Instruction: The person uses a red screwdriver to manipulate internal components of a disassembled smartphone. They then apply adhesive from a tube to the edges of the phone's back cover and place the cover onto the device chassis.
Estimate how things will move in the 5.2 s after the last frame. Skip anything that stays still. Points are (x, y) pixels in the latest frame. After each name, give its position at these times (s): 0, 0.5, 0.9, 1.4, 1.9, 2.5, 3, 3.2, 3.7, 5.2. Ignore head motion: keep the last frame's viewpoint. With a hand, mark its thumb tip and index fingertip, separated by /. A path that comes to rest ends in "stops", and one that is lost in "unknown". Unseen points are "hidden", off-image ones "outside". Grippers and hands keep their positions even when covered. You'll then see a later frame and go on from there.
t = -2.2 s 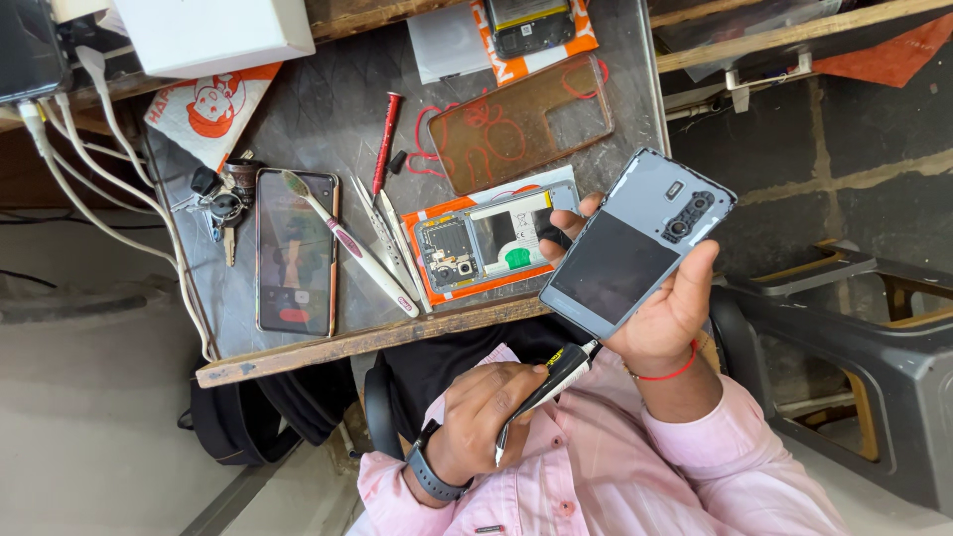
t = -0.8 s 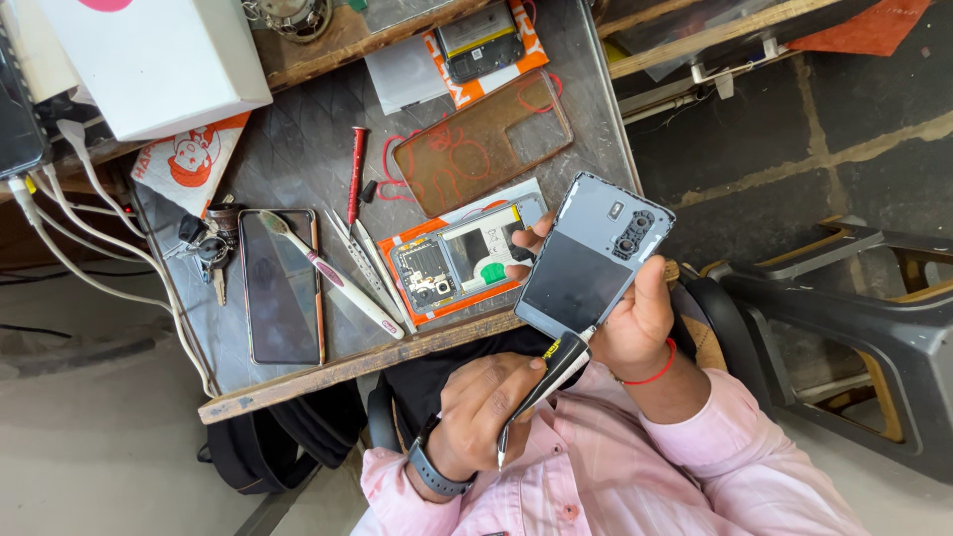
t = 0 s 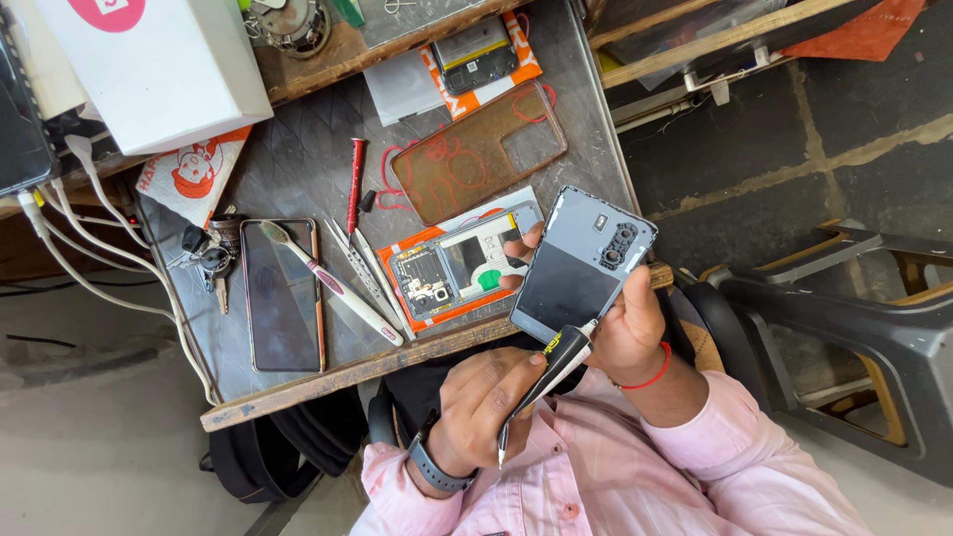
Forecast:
black and white adhesive tube: (546, 378) (552, 367) (555, 360) (563, 355) (566, 352) (575, 343) (574, 342) (569, 346) (560, 358) (443, 357)
left hand: (534, 379)/(535, 354) (541, 372)/(539, 346) (542, 367)/(541, 342) (551, 363)/(550, 335) (552, 359)/(554, 330) (561, 348)/(561, 322) (558, 344)/(562, 321) (556, 352)/(556, 326) (551, 368)/(550, 336) (415, 378)/(446, 337)
right hand: (653, 268)/(553, 220) (649, 273)/(550, 221) (643, 279)/(547, 222) (644, 283)/(547, 222) (639, 288)/(547, 227) (634, 289)/(541, 227) (637, 291)/(543, 228) (638, 291)/(545, 228) (641, 286)/(549, 226) (667, 271)/(575, 209)

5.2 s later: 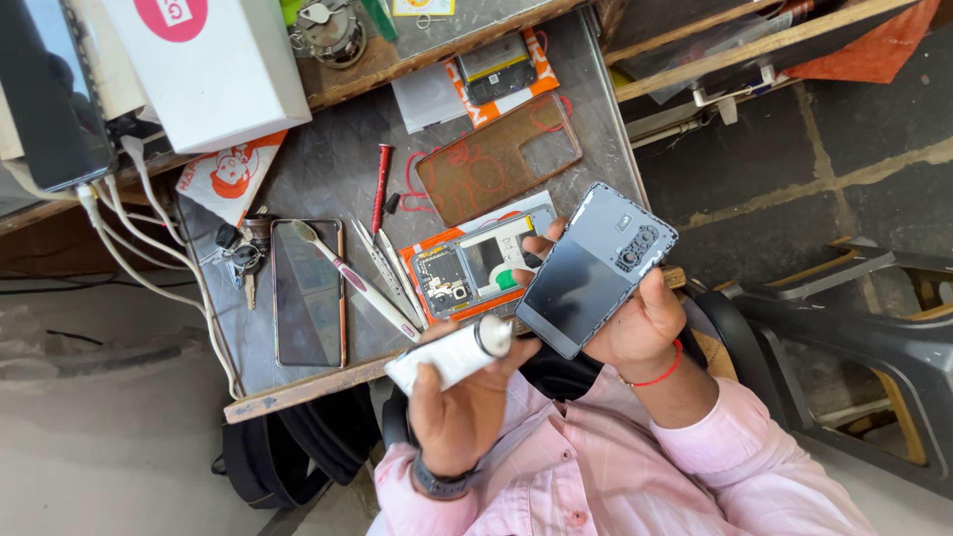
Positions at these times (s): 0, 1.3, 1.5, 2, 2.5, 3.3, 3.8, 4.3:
light blue phone back cover: (597, 271) (593, 275) (603, 290) (576, 371) (543, 389) (505, 414) stops
black and white adhesive tube: (450, 354) (380, 357) (361, 385) (492, 346) (483, 358) (471, 384) stops
small black tube cap: (392, 203) (392, 203) (392, 203) (392, 203) (414, 250) (457, 339) (463, 355) (459, 358)
left hand: (423, 374)/(453, 335) (346, 383)/(364, 320) (380, 390)/(339, 359) (487, 364)/(476, 342) (364, 223)/(363, 223) (461, 346)/(472, 324) (468, 366)/(477, 341) (461, 367)/(470, 342)
right hand: (664, 271)/(577, 213) (658, 278)/(569, 222) (667, 277)/(566, 244) (625, 337)/(535, 320) (572, 366)/(478, 345) (543, 417)/(491, 416) stops

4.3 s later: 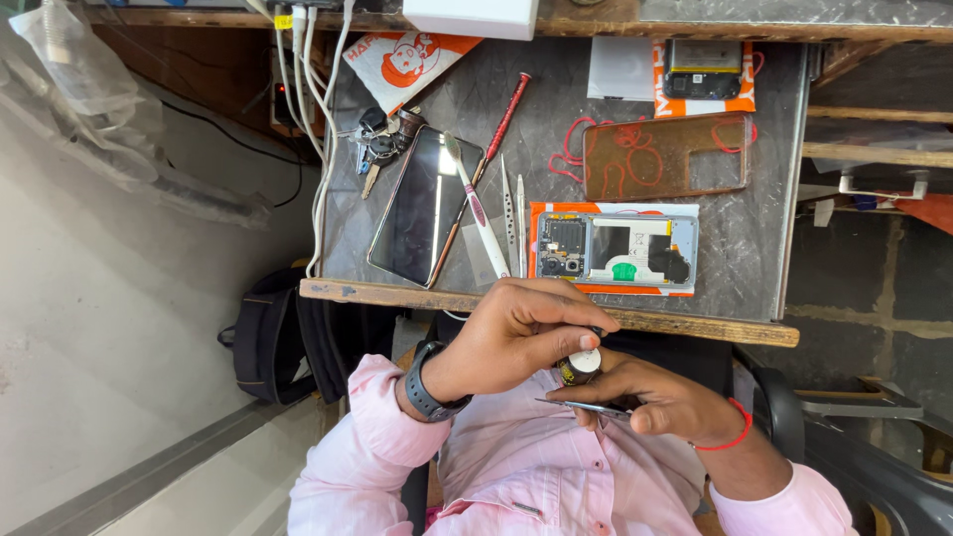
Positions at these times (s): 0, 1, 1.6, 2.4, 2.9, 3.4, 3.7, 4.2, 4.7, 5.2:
light blue phone back cover: (587, 405) (585, 402) (578, 413) (727, 314) (632, 254) (616, 255) stops
black and white adhesive tube: (579, 366) (571, 362) (562, 376) (556, 84) (531, 96) stops
small black tube cap: (596, 332) hidden hidden hidden (493, 157) stops
left hand: (591, 341)/(609, 323) (574, 354)/(594, 335) (578, 355)/(596, 329) (535, 193)/(547, 151) (512, 249)/(511, 234) (463, 240)/(450, 215) (453, 249)/(416, 211) (403, 264)/(401, 246) (400, 291)/(403, 273) (435, 265)/(406, 225)
right hand: (647, 421)/(555, 405) (637, 417)/(562, 394) (632, 428)/(546, 409) (697, 352)/(726, 261) (604, 304)/(604, 223) (592, 300)/(584, 223) stops

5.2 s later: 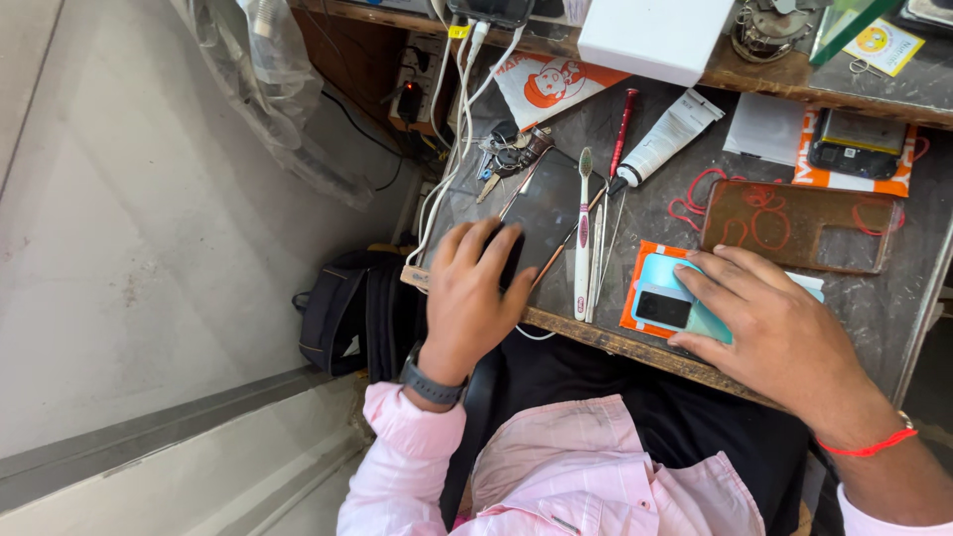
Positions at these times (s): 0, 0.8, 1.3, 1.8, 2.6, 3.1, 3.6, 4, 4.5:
left hand: (530, 273)/(514, 228) (478, 253)/(490, 220) (485, 287)/(506, 262) (545, 281)/(556, 261) (500, 276)/(486, 225) (504, 270)/(488, 212) (498, 268)/(490, 216) (554, 278)/(543, 229) (528, 273)/(544, 254)

